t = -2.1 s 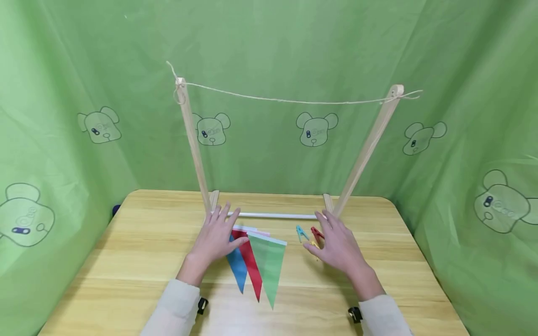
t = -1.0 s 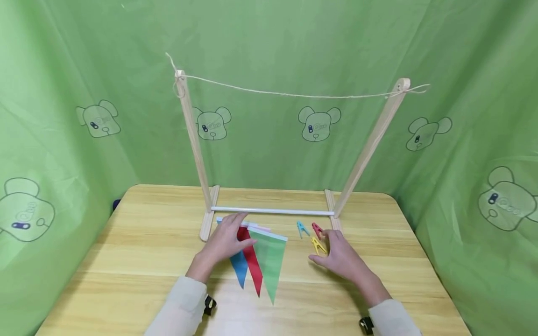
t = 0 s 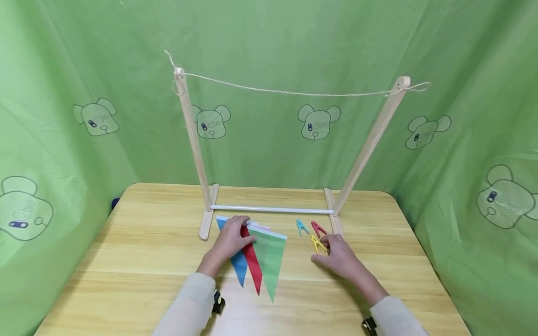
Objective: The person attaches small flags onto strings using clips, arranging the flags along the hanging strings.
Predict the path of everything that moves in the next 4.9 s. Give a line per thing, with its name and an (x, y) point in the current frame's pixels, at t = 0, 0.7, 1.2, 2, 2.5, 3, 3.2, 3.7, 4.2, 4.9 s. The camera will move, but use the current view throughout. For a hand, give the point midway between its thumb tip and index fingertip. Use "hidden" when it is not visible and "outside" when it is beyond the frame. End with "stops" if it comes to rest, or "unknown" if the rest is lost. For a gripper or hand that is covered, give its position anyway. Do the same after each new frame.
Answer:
right hand: (329, 248) (329, 249) (329, 247) (329, 247) (329, 247) (330, 248) (330, 248) (330, 248) (332, 246) (334, 236)

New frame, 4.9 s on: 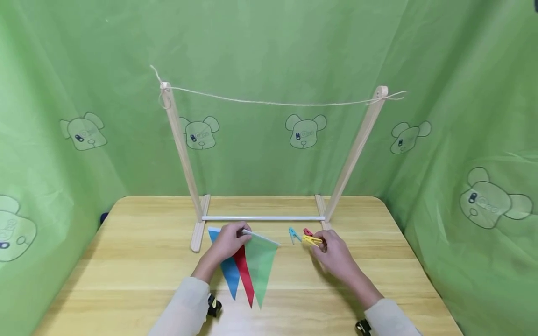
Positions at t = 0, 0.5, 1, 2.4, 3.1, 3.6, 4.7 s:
green triangular flag: (261, 262) (263, 258) (266, 246) (275, 216) (286, 206) (296, 194) (309, 170)
yellow clothespin: (312, 241) (316, 233) (318, 222) (321, 195) (334, 180) (338, 171) (346, 131)
left hand: (266, 235) (267, 232) (268, 224) (277, 200) (287, 190) (298, 177) (307, 152)
right hand: (325, 242) (329, 234) (332, 223) (337, 196) (350, 182) (356, 172) (365, 133)

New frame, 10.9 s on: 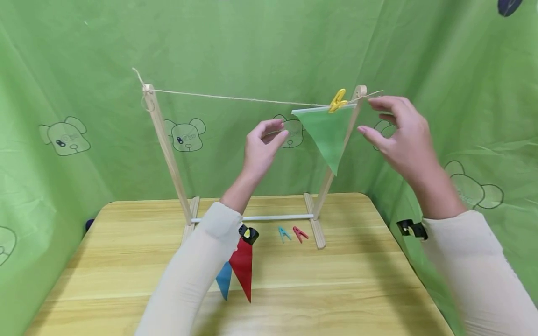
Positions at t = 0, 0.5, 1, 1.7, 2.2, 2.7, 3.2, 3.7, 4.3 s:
left hand: (298, 128) (287, 148) (273, 166) (259, 186) (255, 205) (244, 218) (239, 225) (237, 231) (236, 233)
right hand: (376, 117) (370, 139) (352, 163) (337, 191) (325, 209) (316, 221) (313, 229) (312, 232) (311, 235)

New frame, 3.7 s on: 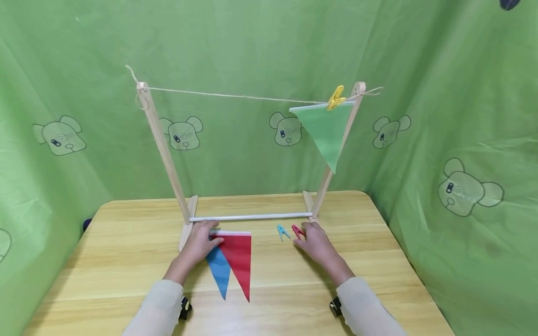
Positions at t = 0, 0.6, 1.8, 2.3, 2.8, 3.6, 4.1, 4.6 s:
red clothespin: (298, 231) (298, 232) (298, 231) (297, 232) (298, 232) (299, 229) (301, 225) (301, 219)
right hand: (311, 231) (310, 234) (310, 235) (310, 236) (311, 236) (312, 231) (316, 227) (315, 220)

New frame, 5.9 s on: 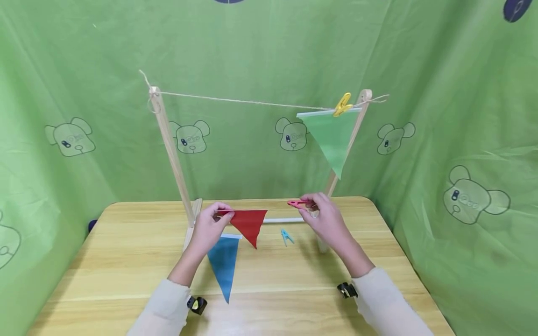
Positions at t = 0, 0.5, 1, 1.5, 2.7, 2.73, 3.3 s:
red triangular flag: (249, 223) (251, 216) (253, 206) (254, 198) (257, 178) (257, 177) (259, 167)
red clothespin: (298, 203) (300, 195) (299, 189) (300, 181) (302, 152) (301, 151) (296, 137)
left hand: (247, 211) (249, 203) (250, 193) (252, 183) (254, 161) (254, 161) (254, 148)
right hand: (313, 205) (315, 197) (314, 191) (315, 183) (320, 153) (320, 152) (315, 137)

